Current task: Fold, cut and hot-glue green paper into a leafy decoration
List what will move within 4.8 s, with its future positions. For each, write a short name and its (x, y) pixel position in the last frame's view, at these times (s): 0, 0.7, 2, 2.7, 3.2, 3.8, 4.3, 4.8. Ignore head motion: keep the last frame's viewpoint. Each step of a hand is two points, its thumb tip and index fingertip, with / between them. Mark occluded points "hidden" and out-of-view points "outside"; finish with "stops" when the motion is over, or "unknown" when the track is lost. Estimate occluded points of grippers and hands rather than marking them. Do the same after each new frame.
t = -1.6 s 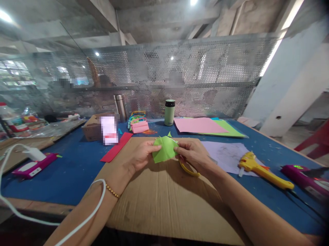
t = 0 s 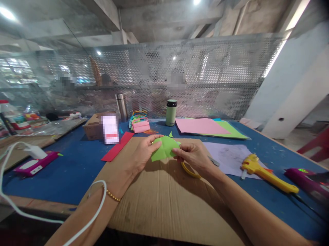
green folded paper piece: (164, 148) (165, 148) (166, 147) (148, 133) (145, 128) (138, 124) (139, 124) (150, 130)
scissors with red and yellow handles: (190, 169) (190, 169) (190, 169) (186, 158) (187, 149) (175, 160) (175, 163) (176, 159)
left hand: (167, 142)/(167, 138) (163, 140)/(159, 137) (165, 141)/(162, 143) (146, 130)/(146, 128) (141, 127)/(142, 122) (134, 124)/(137, 119) (135, 124)/(137, 120) (144, 129)/(146, 123)
right hand: (171, 150)/(177, 159) (172, 148)/(179, 159) (173, 147)/(176, 156) (187, 158)/(187, 155) (183, 150)/(184, 155) (172, 165)/(165, 162) (174, 154)/(167, 170) (175, 145)/(170, 167)

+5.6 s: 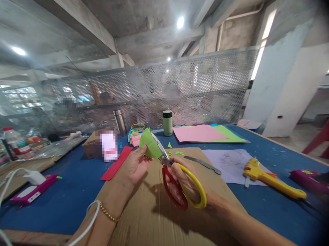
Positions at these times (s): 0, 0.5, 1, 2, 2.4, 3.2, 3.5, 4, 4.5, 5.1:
green folded paper piece: (150, 143) (143, 140) (138, 138) (140, 137) (144, 140) (149, 142) (148, 139) (154, 143) (155, 145) (156, 147)
scissors with red and yellow handles: (174, 171) (173, 174) (174, 174) (172, 173) (172, 172) (174, 171) (181, 164) (179, 162) stops
left hand: (147, 145)/(147, 139) (142, 142)/(142, 137) (136, 141)/(136, 133) (136, 139)/(134, 132) (142, 141)/(140, 137) (146, 145)/(145, 142) (144, 141)/(143, 139) (150, 145)/(150, 142) (151, 146)/(152, 143) (152, 147)/(152, 144)
right hand: (171, 162)/(166, 174) (166, 170)/(165, 173) (168, 172)/(165, 174) (166, 168)/(167, 174) (169, 162)/(170, 175) (178, 155)/(166, 178) (170, 161)/(174, 158) (170, 163)/(175, 154) stops

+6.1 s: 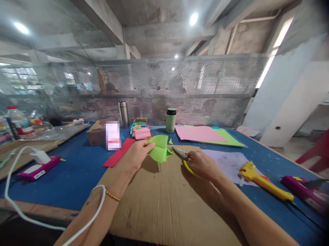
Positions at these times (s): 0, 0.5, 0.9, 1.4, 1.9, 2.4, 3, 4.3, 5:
green folded paper piece: (159, 148) (165, 157) (164, 159) (168, 156) (160, 147) (175, 154) (176, 154) (144, 134) (157, 142)
green folded paper piece: hidden hidden (181, 150) (192, 153) (151, 186) (151, 186) (151, 186) (148, 186) (165, 154)
scissors with red and yellow handles: (187, 160) (192, 169) stops
left hand: (158, 144)/(158, 146) (165, 153)/(166, 154) (169, 163)/(171, 150) (168, 164)/(169, 150) (158, 144)/(158, 138) (178, 163)/(175, 147) (178, 166)/(178, 151) (139, 134)/(135, 135) (157, 145)/(154, 144)
right hand: (187, 159)/(188, 160) (181, 153)/(180, 155) (185, 144)/(194, 154) (191, 138)/(201, 150) (174, 154)/(180, 164) (174, 154)/(183, 161) (175, 151)/(181, 161) (147, 186)/(150, 173) (164, 151)/(163, 153)

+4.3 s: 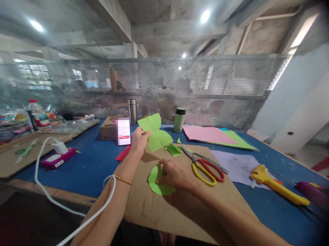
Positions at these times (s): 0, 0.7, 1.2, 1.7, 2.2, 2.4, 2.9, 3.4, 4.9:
green folded paper piece: (155, 133) (168, 141) (171, 137) (177, 140) (166, 147) (168, 142) (177, 152) stops
green folded paper piece: (160, 182) (181, 152) (180, 151) (184, 150) hidden hidden hidden hidden hidden
left hand: (151, 132)/(146, 133) (169, 143)/(165, 142) (167, 141)/(165, 142) (174, 146)/(174, 140) (169, 140)/(166, 139) (168, 143)/(166, 142) (177, 146)/(175, 153) (175, 146)/(171, 155) (178, 150)/(174, 155)
right hand: (158, 182)/(160, 170) (177, 149)/(175, 151) (177, 147)/(181, 157) (180, 147)/(187, 154) (175, 148)/(183, 160) (175, 149)/(179, 149) (174, 152)/(171, 152) (177, 149)/(174, 154) (176, 150)/(176, 157)

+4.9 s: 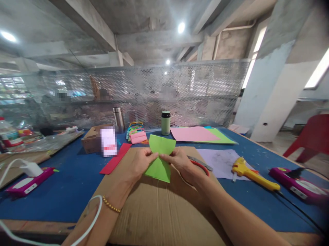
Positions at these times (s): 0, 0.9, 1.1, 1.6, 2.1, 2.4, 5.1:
green folded paper piece: (160, 157) (172, 140) (165, 145) (158, 146) (155, 145) (154, 146) (138, 141)
left hand: (162, 153)/(159, 159) (165, 154)/(164, 154) (173, 154)/(170, 155) (162, 147)/(159, 150) (159, 147)/(154, 149) (158, 146)/(154, 149) (139, 140)/(135, 135)
right hand: (158, 154)/(160, 161) (179, 137)/(181, 142) (173, 141)/(174, 145) (168, 144)/(167, 147) (166, 146)/(166, 151) (165, 146)/(165, 154) unknown

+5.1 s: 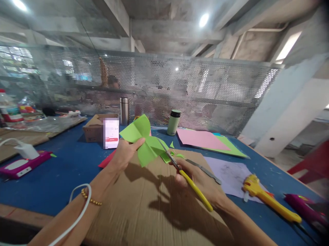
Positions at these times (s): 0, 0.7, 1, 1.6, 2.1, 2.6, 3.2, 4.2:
green folded paper piece: (145, 140) (145, 141) (145, 141) (146, 141) (145, 143) (147, 145) (147, 149) (147, 151)
left hand: (147, 138)/(142, 132) (147, 139)/(144, 133) (147, 139)/(143, 132) (147, 140)/(145, 133) (147, 141)/(146, 133) (149, 144)/(150, 134) (149, 149)/(152, 140) (149, 151)/(153, 143)

